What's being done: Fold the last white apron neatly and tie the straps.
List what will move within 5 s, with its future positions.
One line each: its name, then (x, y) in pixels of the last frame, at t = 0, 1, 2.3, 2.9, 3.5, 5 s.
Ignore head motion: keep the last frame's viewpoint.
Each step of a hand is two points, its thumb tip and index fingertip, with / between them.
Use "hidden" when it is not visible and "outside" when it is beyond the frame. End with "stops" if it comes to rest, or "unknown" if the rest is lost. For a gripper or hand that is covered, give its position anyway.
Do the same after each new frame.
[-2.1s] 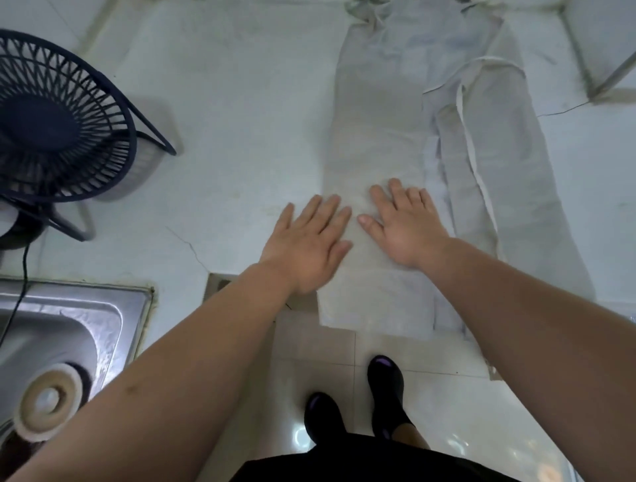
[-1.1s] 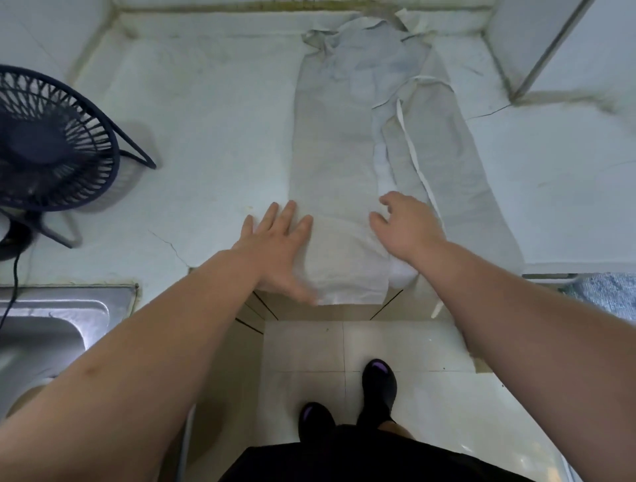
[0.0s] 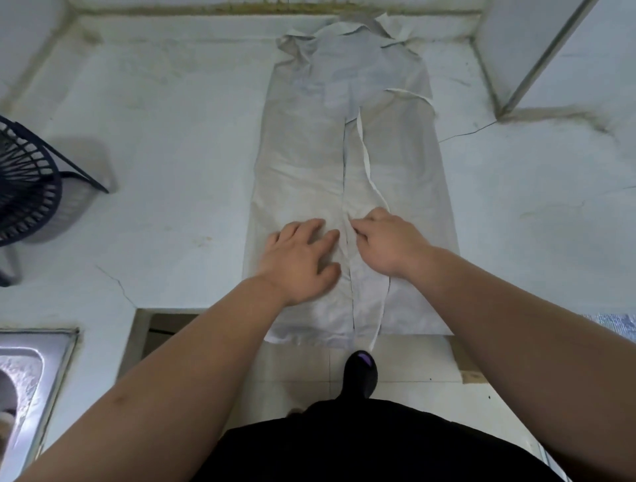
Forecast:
white apron with utensil print: (348, 184) (353, 191) (368, 202) (363, 207) (360, 196) (346, 183)
left hand: (340, 261)/(336, 224) (363, 270)/(369, 250) (448, 277)/(455, 281) (386, 265)/(383, 234) (372, 264)/(363, 249) (359, 144)/(363, 121)
right hand: (353, 230)/(350, 225) (453, 303)/(458, 303) (442, 338)/(449, 339) (462, 292)/(472, 304) (426, 265)/(430, 232) (428, 132)/(445, 118)

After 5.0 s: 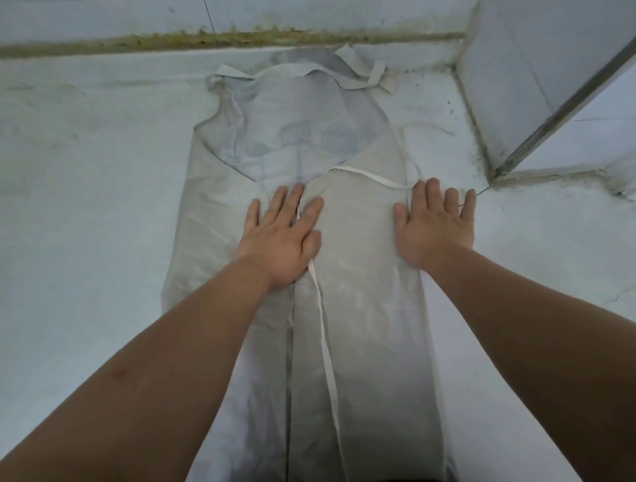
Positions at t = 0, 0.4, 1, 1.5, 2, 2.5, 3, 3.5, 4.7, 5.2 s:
white apron with utensil print: (303, 273) (303, 269) (297, 267) (294, 273) (297, 274) (295, 274) (292, 282) (283, 297) (279, 418) outside
left hand: (315, 227)/(318, 192) (287, 204)/(281, 179) (282, 190)/(278, 198) (266, 208)/(265, 213) (128, 164)/(109, 163) (168, 203)/(132, 166) (244, 257)/(231, 216) (227, 337)/(224, 292) outside outside
right hand: (401, 204)/(422, 180) (368, 185)/(377, 183) (359, 174)/(375, 198) (341, 134)/(343, 159) (424, 196)/(425, 184) (419, 212)/(412, 189) (311, 276)/(327, 237) (332, 328)/(349, 283) outside/(408, 477) outside

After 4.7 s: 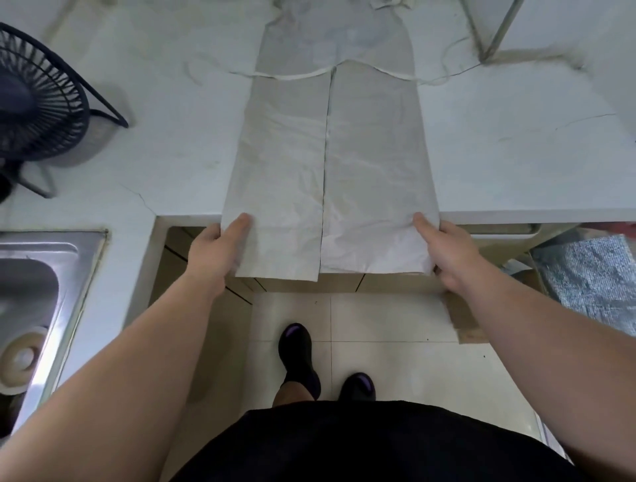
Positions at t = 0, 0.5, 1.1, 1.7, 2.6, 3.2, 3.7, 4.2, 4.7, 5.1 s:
white apron with utensil print: (330, 139) (335, 138) (334, 131) (336, 114) (338, 95) (334, 86) (331, 81) stops
left hand: (245, 212)/(243, 223) (227, 217)/(243, 212) (236, 221)/(242, 229) (223, 195)/(221, 224) (334, 204)/(330, 175) (274, 195)/(284, 186) (253, 144)/(246, 159) (248, 138)/(236, 158) (329, 170)/(340, 149) (314, 188)/(307, 145)
right hand: (410, 216)/(408, 221) (438, 219)/(424, 213) (425, 225)/(429, 231) (429, 214)/(436, 228) (372, 193)/(373, 177) (381, 185)/(385, 190) (398, 156)/(422, 164) (419, 153)/(432, 158) (349, 166)/(347, 152) (352, 178)/(367, 150)

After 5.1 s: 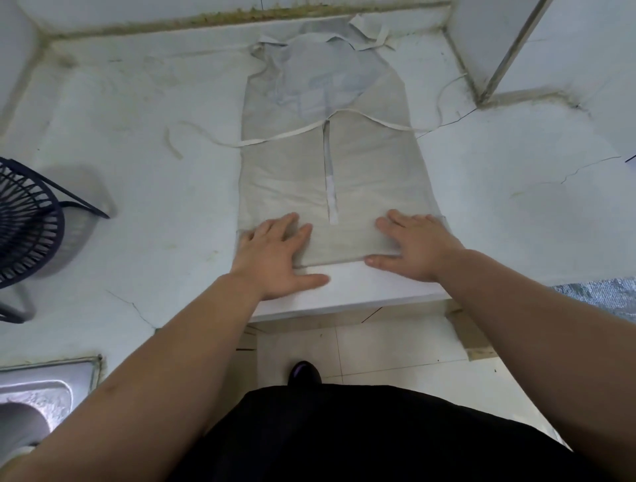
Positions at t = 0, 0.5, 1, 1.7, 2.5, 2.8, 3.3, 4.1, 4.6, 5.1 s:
white apron with utensil print: (333, 154) (325, 138) (329, 130) (325, 124) (325, 119) (324, 119) (316, 113) (307, 118) (305, 115) (302, 104)
left hand: (326, 274)/(310, 220) (275, 209)/(269, 216) (317, 215)/(323, 190) (296, 221)/(295, 187) (334, 195)/(328, 168) (313, 196)/(299, 165) (280, 186)/(283, 188) (254, 170)/(252, 155) (297, 189)/(281, 168) (270, 145)/(255, 162)
right hand: (365, 258)/(374, 218) (398, 209)/(404, 213) (348, 212)/(348, 185) (360, 195)/(366, 201) (336, 190)/(338, 165) (345, 203)/(348, 169) (371, 168)/(364, 173) (371, 157)/(359, 148) (332, 166)/(336, 155) (352, 130)/(352, 135)

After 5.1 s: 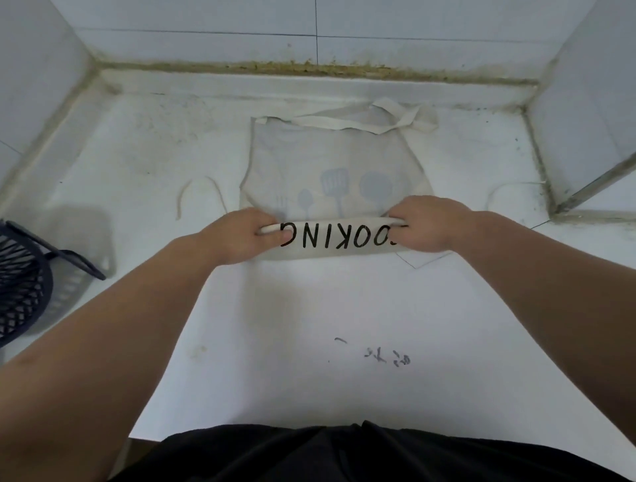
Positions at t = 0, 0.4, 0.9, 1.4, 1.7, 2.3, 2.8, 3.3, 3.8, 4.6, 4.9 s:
white apron with utensil print: (336, 189) (334, 189) (321, 186) (312, 199) (355, 231) (365, 258) (365, 259) (355, 244) (349, 235) (354, 244) (354, 244)
left hand: (291, 231)/(273, 239) (267, 215)/(253, 213) (281, 220)/(269, 190) (319, 260)/(299, 218) (359, 323)/(342, 255) (296, 291)/(242, 269) (314, 307)/(317, 266) (318, 272)/(298, 281) (355, 274)/(336, 235) (344, 240)/(321, 248) (340, 253)/(343, 225)
right hand: (388, 228)/(388, 231) (391, 209)/(413, 192) (375, 221)/(392, 192) (361, 244)/(376, 212) (365, 315)/(378, 260) (455, 295)/(503, 278) (397, 326)/(411, 287) (404, 267)/(440, 268) (362, 288)/(363, 237) (370, 239)/(384, 237) (383, 235)/(385, 216)

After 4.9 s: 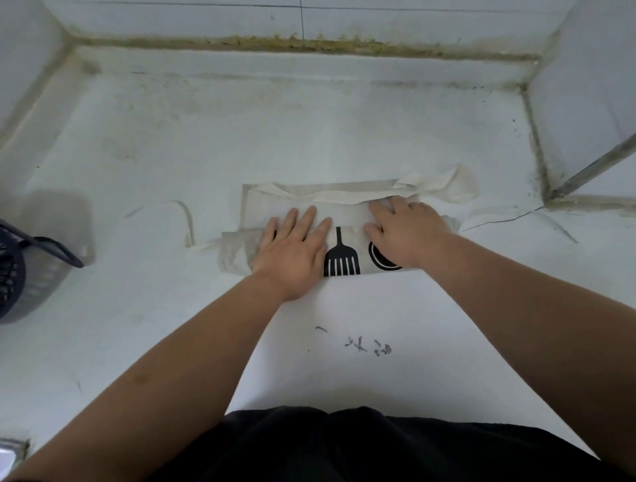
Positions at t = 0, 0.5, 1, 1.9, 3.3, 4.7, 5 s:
white apron with utensil print: (340, 232) (345, 243) (347, 245) (340, 246) (336, 256) (371, 255) (372, 257)
left hand: (323, 241)/(328, 212) (335, 254)/(336, 221) (280, 198)/(263, 174) (330, 290)/(319, 236) (260, 248)/(229, 213) (296, 260)/(303, 243) (293, 258)/(304, 243)
right hand: (369, 223)/(372, 203) (373, 147)/(360, 120) (382, 228)/(374, 209) (359, 285)/(361, 242) (370, 255)/(383, 221) (442, 235)/(495, 276) (435, 244)/(433, 270)

